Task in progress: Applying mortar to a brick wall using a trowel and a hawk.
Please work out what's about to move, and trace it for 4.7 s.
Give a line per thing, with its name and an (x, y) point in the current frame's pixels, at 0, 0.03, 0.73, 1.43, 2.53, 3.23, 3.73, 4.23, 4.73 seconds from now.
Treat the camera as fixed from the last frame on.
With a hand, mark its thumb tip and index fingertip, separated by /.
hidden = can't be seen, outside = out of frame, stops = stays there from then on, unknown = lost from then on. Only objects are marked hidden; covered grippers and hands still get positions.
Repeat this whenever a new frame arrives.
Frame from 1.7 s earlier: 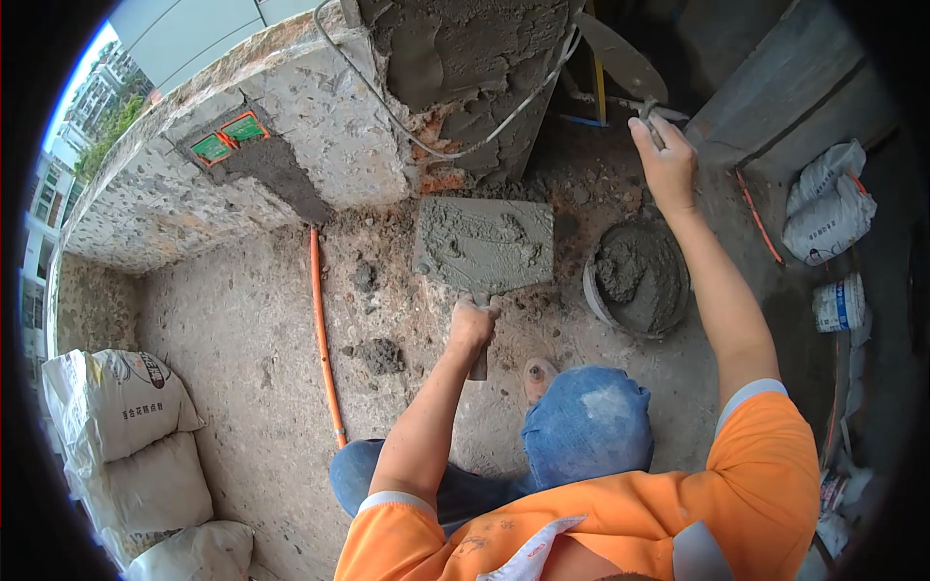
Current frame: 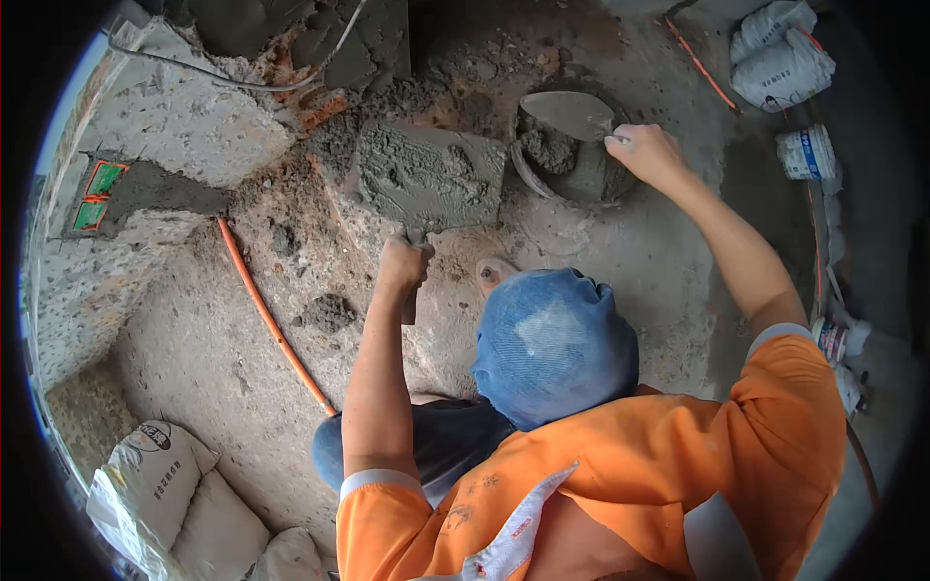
pointed steel trowel with wooden handle: (575, 116) (597, 122) (579, 160) (522, 174) (486, 122) (509, 101) (450, 109) (323, 51) outside
rectangular mortar hawk with handle: (429, 180) (443, 183) (518, 199) (451, 197) (433, 155) (351, 221) stops
grey electrical cable: (262, 87) (262, 87) (262, 87) (262, 87) (262, 87) (262, 87) (322, 93) (331, 34) (308, 22)
left hand: (439, 245)/(432, 241) (435, 252)/(429, 245) (464, 261)/(460, 253) (457, 268)/(448, 263) (445, 235)/(427, 234) (362, 157)/(349, 160) (340, 76)/(263, 91) (423, 55)/(293, 41) (422, 53)/(273, 27)
right hand: (612, 144)/(621, 144) (631, 145)/(641, 145) (579, 183)/(582, 195) (530, 217)/(539, 208) (547, 136)/(547, 116) (557, 101)/(554, 82) (488, 107)/(483, 88) (366, 44)/(374, 35) outside

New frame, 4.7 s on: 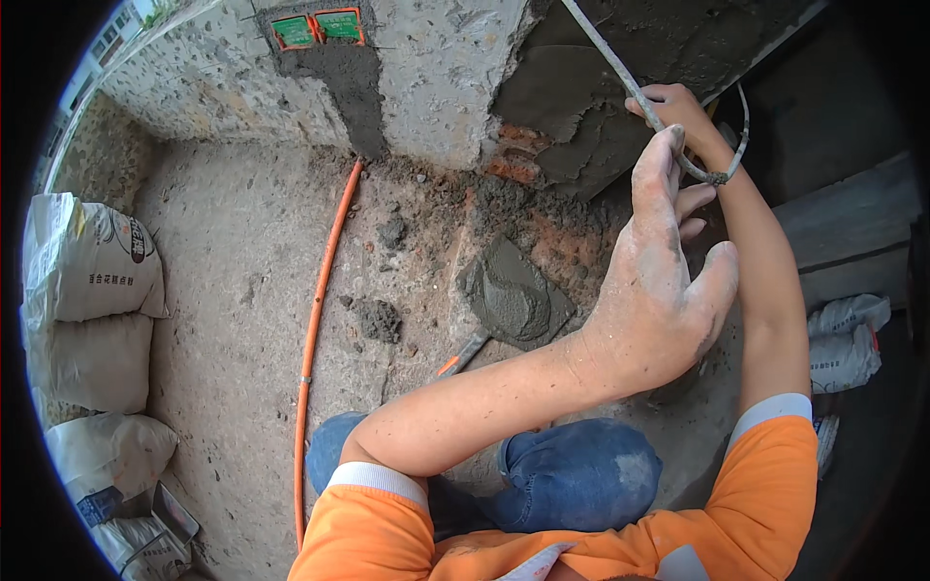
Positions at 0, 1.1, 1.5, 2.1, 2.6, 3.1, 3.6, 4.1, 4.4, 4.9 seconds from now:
pointed steel trowel with wooden handle: (596, 76) (536, 124) (591, 139) (666, 120) (654, 116) (597, 282) (569, 307) (561, 319) (562, 263) (553, 264)
rectangular mortar hawk with handle: (513, 296) (513, 296) (513, 296) (513, 296) (513, 296) (513, 296) (507, 299) (530, 262) (541, 256) (517, 293)
grey electrical cable: (692, 170) (696, 174) (705, 182) (646, 182) (645, 191) (549, 157) (554, 154) stops
left hand: (718, 256)/(653, 130) (722, 273)/(665, 136) (720, 285)/(718, 192) (659, 234)/(627, 186) (631, 231)/(611, 189) (540, 176)/(525, 157) (473, 359)/(453, 340) (506, 338)/(499, 330) (511, 332)/(505, 319) (464, 347)/(456, 334)
right hand: (630, 109)/(630, 110) (553, 156)/(565, 144) (619, 175)/(631, 166) (663, 170)/(674, 162) (680, 164)/(680, 159) (600, 327)/(603, 324) (564, 342)/(573, 339) (592, 354)/(599, 337) (576, 321)/(587, 307) (589, 271)/(594, 256)

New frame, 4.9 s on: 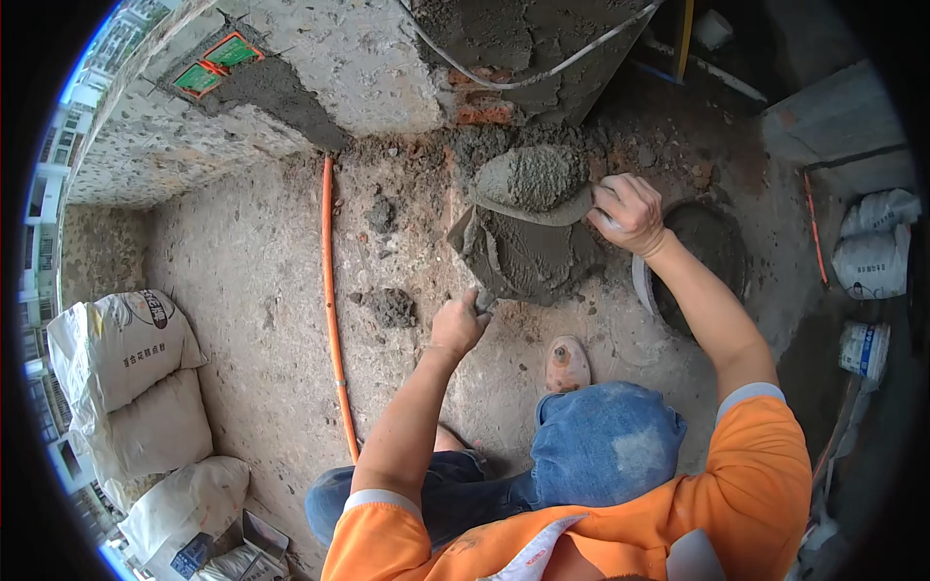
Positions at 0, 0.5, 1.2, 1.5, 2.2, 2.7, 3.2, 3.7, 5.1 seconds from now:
pointed steel trowel with wooden handle: (549, 209) (491, 77) (528, 99) (602, 67) (502, 122) (494, 193) (558, 160) (484, 139) (702, 303)
rectangular mortar hawk with handle: (526, 244) (511, 261) (509, 260) (508, 233) (482, 204) (482, 200) (475, 227) (478, 229) (607, 308)
left hand: (484, 314)/(474, 302) (506, 335)/(496, 326) (501, 332)/(493, 321) (518, 307)/(505, 296) (485, 279)/(475, 279) (487, 273)/(477, 273) (453, 298)/(444, 294) (458, 303)/(449, 301) (539, 353)/(541, 340)
right hand: (593, 208)/(594, 190) (538, 99)/(543, 91) (571, 122)/(579, 110) (635, 121)/(645, 105) (532, 142)/(539, 135) (528, 220)/(538, 213) (561, 200)/(571, 199) (515, 160)/(519, 157) (715, 330)/(725, 327)

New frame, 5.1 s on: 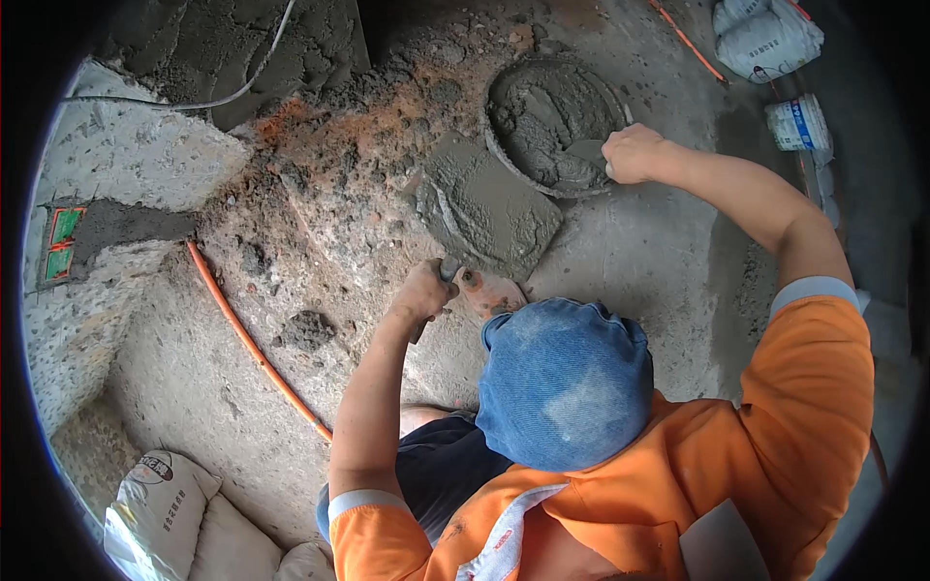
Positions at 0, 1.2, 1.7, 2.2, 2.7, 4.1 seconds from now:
pointed steel trowel with wooden handle: (584, 151) (383, 160) (348, 144) (386, 149) (277, 116) (328, 93)
rectangular mortar hawk with handle: (484, 211) (363, 175) (380, 169) (370, 194) (363, 224) (361, 231)
left hand: (452, 290)/(448, 277) (402, 252)/(383, 242) (411, 251)/(399, 241) (384, 271)/(370, 265) (399, 282)/(390, 279) (399, 290)/(392, 286)
right hand: (613, 169)/(624, 161) (412, 214)/(420, 200) (404, 187)/(405, 162) (428, 136)/(422, 118) (310, 105)/(319, 98) (370, 87)/(375, 75)

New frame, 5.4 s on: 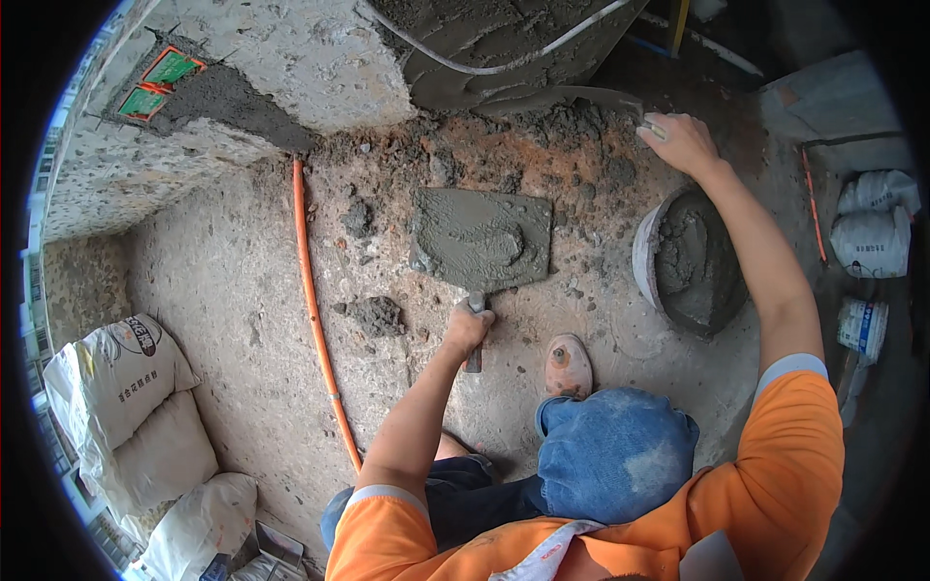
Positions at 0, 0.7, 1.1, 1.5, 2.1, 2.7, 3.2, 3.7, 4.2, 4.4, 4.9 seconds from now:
pointed steel trowel with wooden handle: (596, 97) (492, 106) (457, 124) (444, 79) (478, 85) (582, 13) (526, 178) (529, 141) (587, 114) (623, 102) (700, 285)
rectangular mortar hawk with handle: (481, 240) (483, 237) (482, 235) (484, 235) (473, 224) (484, 224) (471, 213) (474, 227) (487, 223) (490, 214) (610, 225)
left hand: (489, 314)/(483, 312) (489, 313)/(482, 310) (489, 312)/(481, 309) (491, 310)/(482, 301) (485, 301)/(476, 288) (492, 301)/(485, 287) (481, 293)/(473, 290) (486, 304)/(480, 298) (496, 298)/(490, 293) (495, 292)/(487, 284) (562, 304)/(555, 284)
right hand: (640, 128)/(647, 117) (535, 127)/(542, 117) (497, 145)/(500, 129) (488, 100)/(497, 83) (527, 113)/(535, 93) (622, 58)/(622, 45) (578, 213)/(589, 205) (562, 144)/(574, 154) (620, 124)/(632, 134) (660, 127)/(668, 143) (715, 320)/(705, 336)

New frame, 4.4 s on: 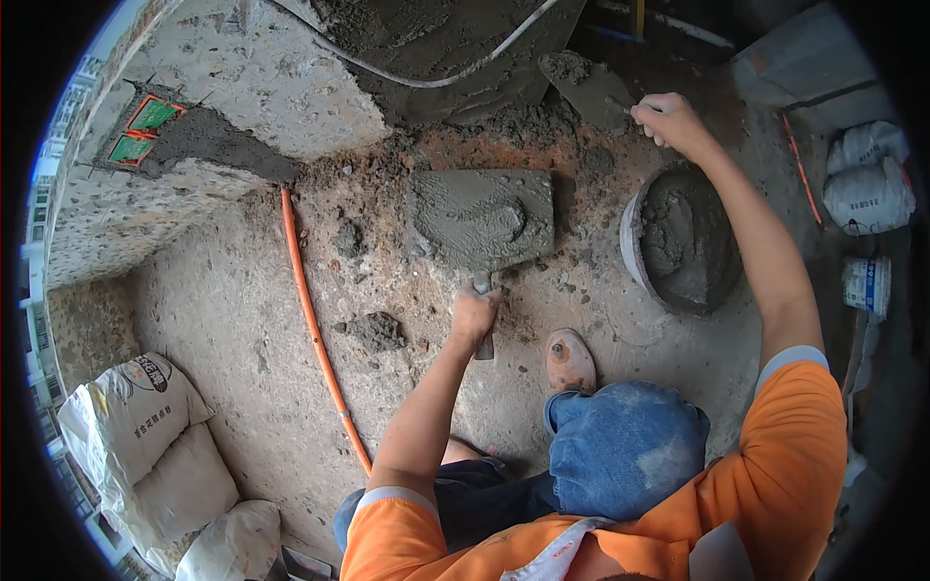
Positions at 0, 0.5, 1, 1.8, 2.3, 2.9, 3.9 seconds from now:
pointed steel trowel with wooden handle: (596, 93) (694, 265) (693, 247) (670, 66) outside hidden (736, 222)
rectangular mortar hawk with handle: (481, 219) (598, 216) (621, 246) (585, 232) (560, 216) (557, 214) (535, 180)
left hand: (493, 295)/(485, 288) (559, 299)/(551, 281) (565, 316)/(561, 298) (540, 312)/(535, 300) (535, 309)/(526, 284) (535, 305)/(524, 280) (515, 272)/(512, 257)
right hand: (636, 113)/(646, 128) (714, 299)/(705, 316) (711, 279)/(708, 294) (696, 133)/(680, 155) outside outside (759, 286)/(765, 268)

